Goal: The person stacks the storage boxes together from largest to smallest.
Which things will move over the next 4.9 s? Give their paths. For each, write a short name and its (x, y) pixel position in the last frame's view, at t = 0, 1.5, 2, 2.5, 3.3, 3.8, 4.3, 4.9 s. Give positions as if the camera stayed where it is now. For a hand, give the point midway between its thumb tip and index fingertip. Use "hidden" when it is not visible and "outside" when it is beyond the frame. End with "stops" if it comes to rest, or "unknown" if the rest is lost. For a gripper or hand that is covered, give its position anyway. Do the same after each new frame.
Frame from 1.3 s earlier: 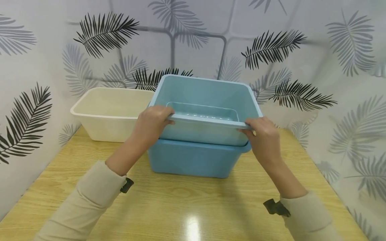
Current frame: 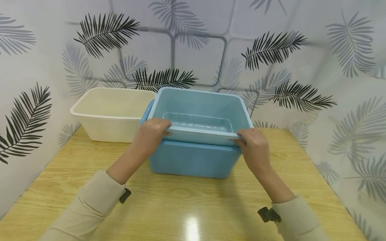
left hand: (174, 130) (170, 134) (172, 138) (172, 139) (177, 137) (170, 129) (140, 119) (121, 119)
right hand: (232, 136) (226, 140) (226, 142) (226, 142) (230, 141) (229, 137) (198, 131) (150, 134)

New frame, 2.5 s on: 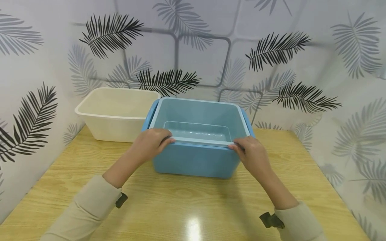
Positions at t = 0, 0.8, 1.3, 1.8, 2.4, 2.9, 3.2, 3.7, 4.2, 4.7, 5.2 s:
left hand: (175, 139) (180, 137) (174, 130) (143, 119) (125, 119) (119, 121) (118, 121) (119, 123) (117, 123) (116, 125) (115, 125)
right hand: (229, 143) (233, 142) (232, 138) (202, 131) (153, 134) (137, 140) (140, 135) (141, 135) (140, 136) (140, 135) (141, 133)

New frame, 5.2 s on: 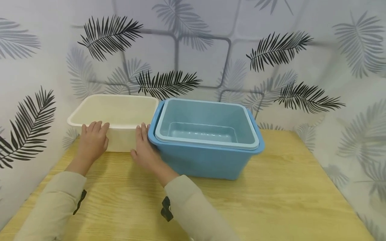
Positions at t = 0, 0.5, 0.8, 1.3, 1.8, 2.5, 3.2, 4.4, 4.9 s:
cream plastic storage box: (114, 123) (114, 122) (113, 124) (111, 126) (111, 127) (109, 129) (108, 131) (106, 136) (105, 139)
left hand: (115, 129) (114, 129) (113, 130) (111, 132) (104, 133) (102, 135) (100, 138) (99, 143) (97, 146)
right hand: (141, 136) (141, 138) (141, 139) (140, 142) (142, 139) (142, 141) (142, 144) (141, 149) (140, 152)

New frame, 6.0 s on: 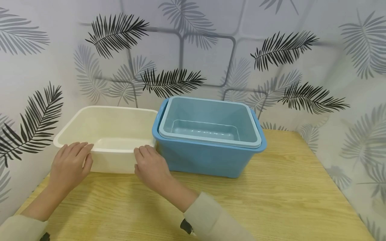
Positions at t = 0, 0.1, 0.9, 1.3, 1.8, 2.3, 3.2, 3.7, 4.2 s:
cream plastic storage box: (107, 139) (107, 139) (106, 139) (103, 141) (95, 133) (88, 122) (96, 93) (113, 90) (134, 86)
left hand: (99, 146) (99, 147) (91, 149) (83, 151) (71, 144) (61, 134) (63, 102) (82, 100) (105, 97)
right hand: (143, 154) (143, 154) (144, 150) (142, 148) (137, 141) (134, 132) (146, 104) (163, 103) (183, 101)

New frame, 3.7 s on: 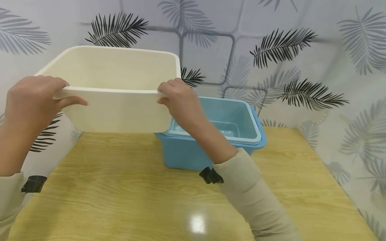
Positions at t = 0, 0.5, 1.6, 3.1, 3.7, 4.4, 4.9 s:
cream plastic storage box: (114, 89) (135, 84) (175, 86) (212, 94) (213, 101) (213, 106) (212, 108)
left hand: (85, 99) (107, 95) (146, 98) (185, 104) (188, 112) (189, 117) (189, 122)
right hand: (163, 100) (184, 99) (218, 102) (253, 106) (253, 112) (250, 119) (247, 124)

